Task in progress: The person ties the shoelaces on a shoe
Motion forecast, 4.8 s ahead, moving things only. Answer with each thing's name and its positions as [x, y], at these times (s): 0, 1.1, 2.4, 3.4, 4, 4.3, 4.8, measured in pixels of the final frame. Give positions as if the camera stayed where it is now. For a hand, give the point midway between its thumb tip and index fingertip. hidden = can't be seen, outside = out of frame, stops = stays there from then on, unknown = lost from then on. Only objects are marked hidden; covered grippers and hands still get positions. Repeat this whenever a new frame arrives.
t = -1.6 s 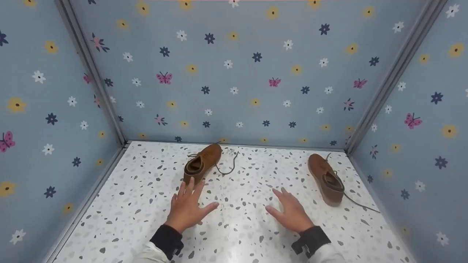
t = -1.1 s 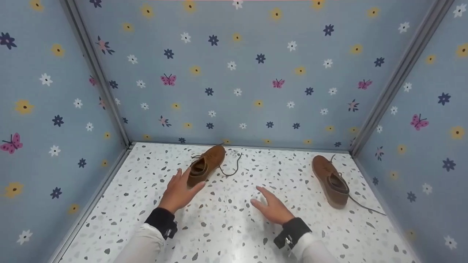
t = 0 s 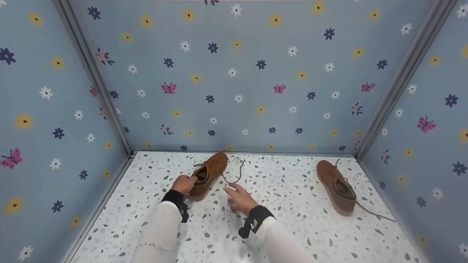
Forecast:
brown suede shoe: [208, 175] [226, 190] [249, 206] [258, 219] stops
brown shoelace: [222, 175] [228, 177] [250, 194] [259, 207] stops
left hand: [188, 175] [212, 190] [240, 209] [252, 224] [242, 214] [241, 209] [242, 205]
right hand: [222, 181] [228, 185] [253, 194] [264, 210] [265, 210] [268, 206] [268, 203]

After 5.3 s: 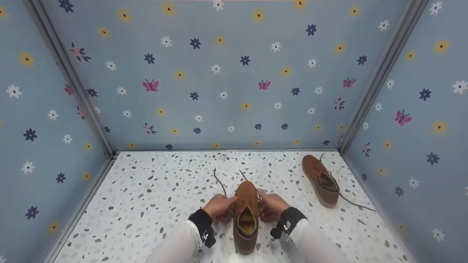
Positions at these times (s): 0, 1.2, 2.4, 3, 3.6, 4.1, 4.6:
brown shoelace: [246, 202] [246, 203] [248, 201] [256, 199] [256, 198] [258, 196] [258, 194]
left hand: [230, 200] [228, 201] [231, 182] [253, 185] [241, 187] [245, 189] [248, 191]
right hand: [252, 195] [256, 198] [271, 177] [276, 177] [275, 175] [271, 171] [264, 165]

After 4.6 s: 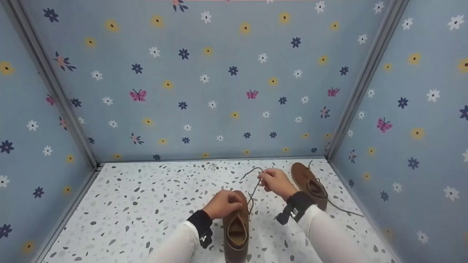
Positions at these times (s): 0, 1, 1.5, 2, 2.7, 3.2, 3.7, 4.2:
right hand: [254, 173] [238, 169] [250, 171] [260, 185] [245, 210] [249, 210] [253, 206] [256, 204]

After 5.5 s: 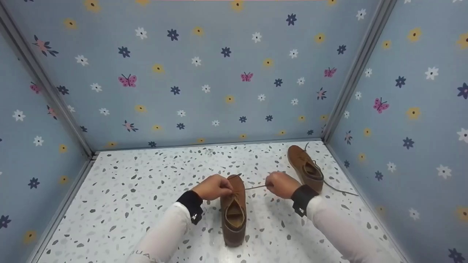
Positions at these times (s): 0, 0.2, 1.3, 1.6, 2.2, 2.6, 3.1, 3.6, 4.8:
right hand: [262, 185] [264, 184] [252, 182] [250, 181] [246, 185] [242, 193] [241, 193] [238, 197] [257, 188]

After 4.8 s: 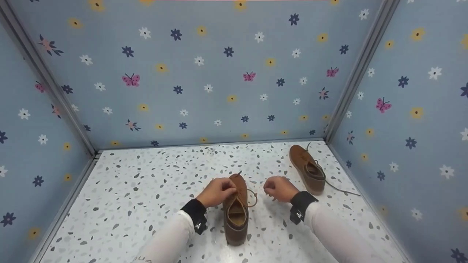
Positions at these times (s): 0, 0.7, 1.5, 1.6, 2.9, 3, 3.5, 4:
left hand: [231, 187] [229, 189] [228, 190] [228, 190] [229, 185] [229, 183] [227, 178] [221, 172]
right hand: [259, 187] [248, 183] [238, 189] [238, 189] [257, 162] [260, 160] [256, 157] [248, 163]

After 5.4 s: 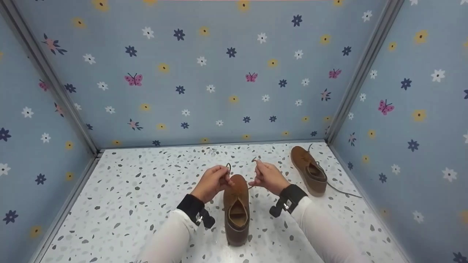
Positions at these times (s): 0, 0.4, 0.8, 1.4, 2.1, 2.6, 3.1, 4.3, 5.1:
left hand: [223, 167] [223, 169] [222, 172] [220, 174] [218, 176] [215, 177] [212, 179] [208, 181] [208, 186]
right hand: [252, 164] [249, 166] [248, 165] [249, 168] [253, 169] [257, 170] [258, 173] [257, 181] [260, 182]

